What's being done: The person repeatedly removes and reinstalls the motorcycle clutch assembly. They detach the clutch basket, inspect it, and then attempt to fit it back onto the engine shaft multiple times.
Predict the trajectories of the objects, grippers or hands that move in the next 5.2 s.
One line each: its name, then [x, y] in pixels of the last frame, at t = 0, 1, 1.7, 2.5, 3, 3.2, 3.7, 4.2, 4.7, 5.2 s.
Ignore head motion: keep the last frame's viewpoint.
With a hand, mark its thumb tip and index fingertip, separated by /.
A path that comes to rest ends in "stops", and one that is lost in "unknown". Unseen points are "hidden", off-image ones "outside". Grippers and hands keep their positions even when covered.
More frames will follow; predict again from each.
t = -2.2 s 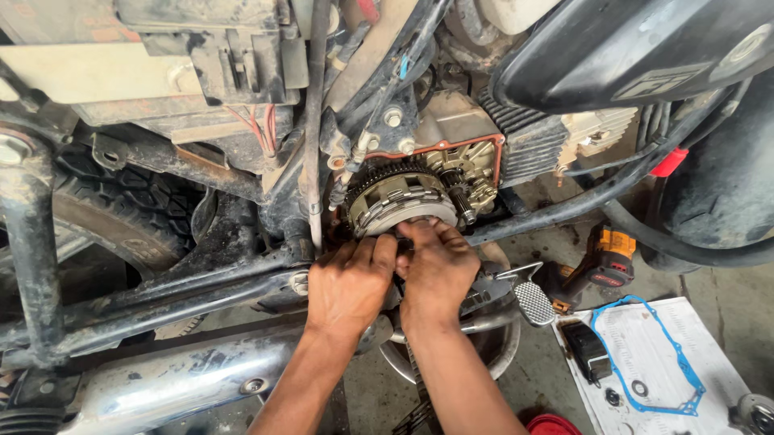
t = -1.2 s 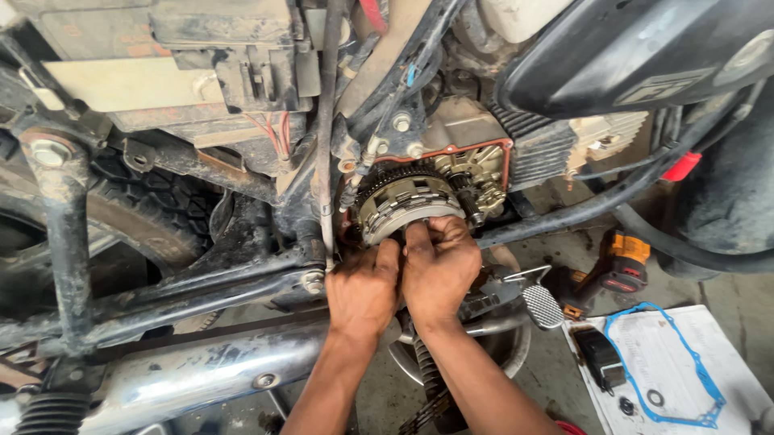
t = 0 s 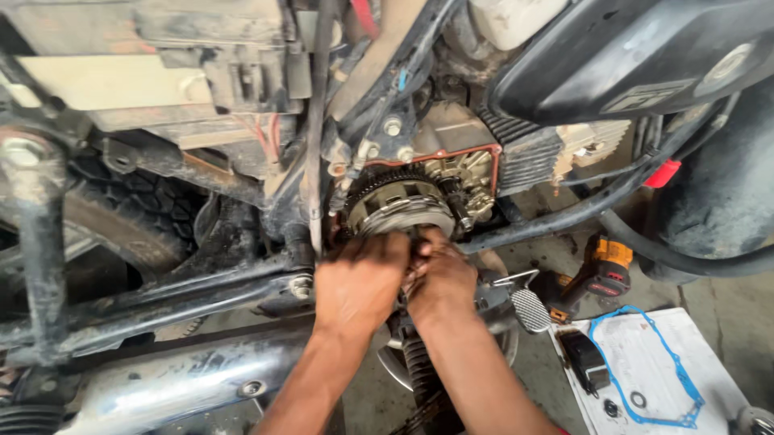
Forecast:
round silver clutch hub with plate stack: [405, 228] [402, 229] [403, 230] [384, 268] outside [471, 425] [467, 380] [481, 413] [488, 412] [489, 407]
left hand: [385, 257]/[388, 254] [387, 245]/[379, 240] [385, 254]/[366, 227] [349, 262]/[345, 235] outside/[363, 379] [365, 392]/[404, 357] [370, 339]/[462, 317] [394, 364]/[452, 314] [417, 394]/[462, 313] [425, 389]/[469, 299]
right hand: [424, 228]/[425, 237] [418, 225]/[419, 235] [413, 222]/[413, 228] [390, 243]/[394, 236] [462, 357]/[441, 287] [497, 385]/[483, 346] [536, 364]/[528, 298] outside/[472, 354] outside/[488, 362] outside/[507, 308]

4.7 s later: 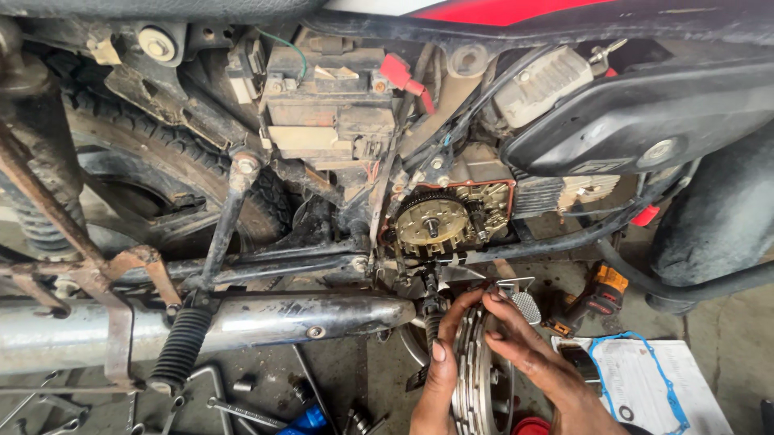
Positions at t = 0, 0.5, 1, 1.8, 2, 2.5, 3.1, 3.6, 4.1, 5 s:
round silver clutch hub with plate stack: [483, 372] [484, 369] [504, 369] [499, 383] [497, 387] [496, 402] [495, 417] [482, 425] [464, 392] [478, 394]
left hand: [433, 347]/[473, 304] [439, 346]/[481, 295] [464, 389]/[457, 334] [467, 414]/[460, 381] [454, 388]/[453, 340] [453, 398]/[458, 376] [456, 420]/[468, 392] [455, 412]/[456, 398] [400, 237]/[412, 253] [395, 230]/[414, 238]
right hand: [510, 423]/[487, 338] [521, 388]/[507, 301] [520, 328]/[496, 309] [519, 343]/[488, 316] [515, 357]/[488, 322] [504, 380]/[487, 339] outside/[466, 335] outside/[455, 341] [460, 372]/[453, 329] [479, 382]/[470, 321]

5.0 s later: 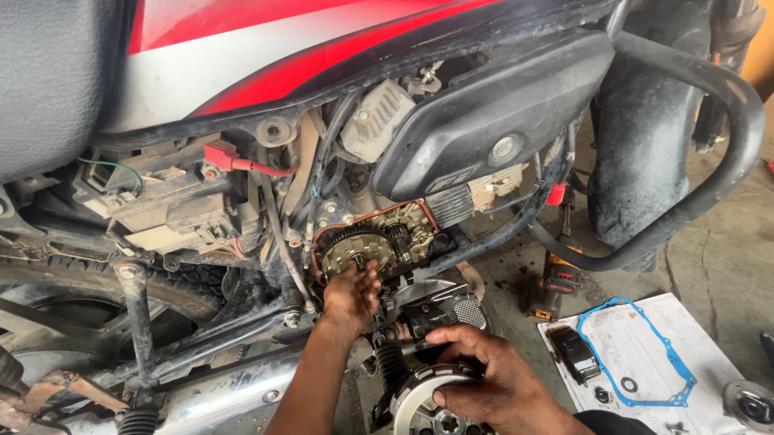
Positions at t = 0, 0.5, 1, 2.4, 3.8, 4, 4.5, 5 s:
round silver clutch hub with plate stack: [445, 414] [439, 417] [440, 413] [452, 372] [387, 301] [377, 282] [375, 268] [370, 263]
left hand: [352, 264]/[372, 266] [366, 257]/[372, 267] [367, 256]/[375, 266] [397, 331]/[401, 331] [365, 318]/[355, 299] [354, 298]/[340, 274] [352, 289]/[333, 272] [350, 289]/[321, 272]
right hand: [441, 402]/[426, 341] [438, 403]/[423, 342] [440, 398]/[429, 341] [457, 336]/[460, 314] [410, 300]/[412, 280] [404, 281]/[403, 261] [403, 268]/[407, 243] [399, 266]/[403, 240]

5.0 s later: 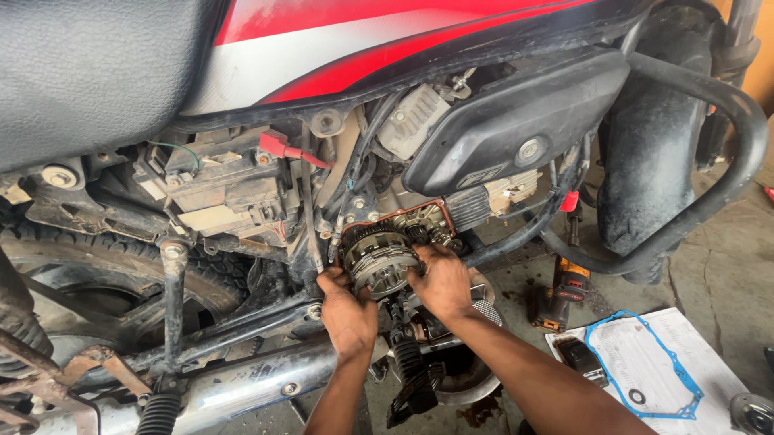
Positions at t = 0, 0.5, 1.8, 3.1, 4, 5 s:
round silver clutch hub with plate stack: [383, 267] [382, 268] [398, 293] [394, 281] [392, 264] [392, 268]
left hand: [363, 292]/[336, 273] [360, 292]/[334, 272] [385, 313]/[379, 304] [392, 310]/[377, 306] [397, 287]/[384, 287] [392, 286]/[382, 289]
right hand: [411, 271]/[416, 246] [410, 271]/[415, 247] [414, 322]/[419, 303] [419, 294]/[416, 279] [416, 277]/[419, 269] [412, 279]/[418, 275]

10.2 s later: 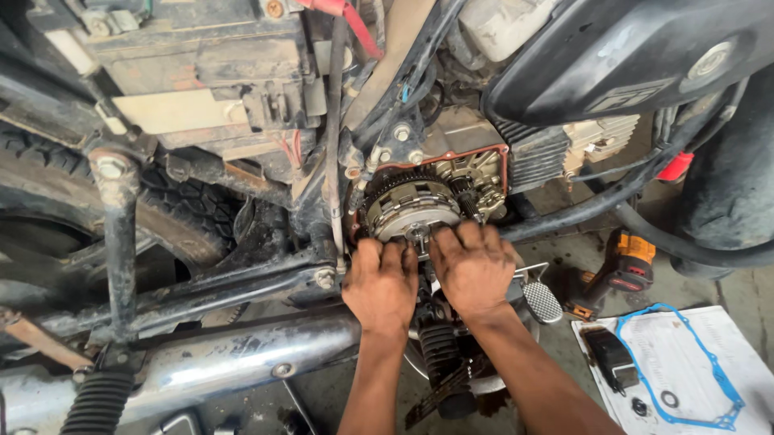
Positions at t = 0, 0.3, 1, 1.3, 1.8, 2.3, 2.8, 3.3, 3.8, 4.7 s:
left hand: [410, 248]/[400, 254] [410, 248]/[399, 257] [407, 244]/[396, 247] [413, 249]/[403, 254] [417, 249]/[406, 258] [419, 249]/[407, 257] [415, 252]/[405, 254] [394, 251]/[398, 242] [381, 257]/[383, 251] [399, 253]/[395, 253]
right hand: [433, 239]/[444, 243] [434, 240]/[444, 248] [432, 233]/[442, 236] [435, 236]/[449, 241] [442, 237]/[453, 241] [442, 239]/[455, 243] [436, 239]/[449, 239] [421, 252]/[431, 249] [419, 251]/[431, 253] [418, 247]/[427, 247]

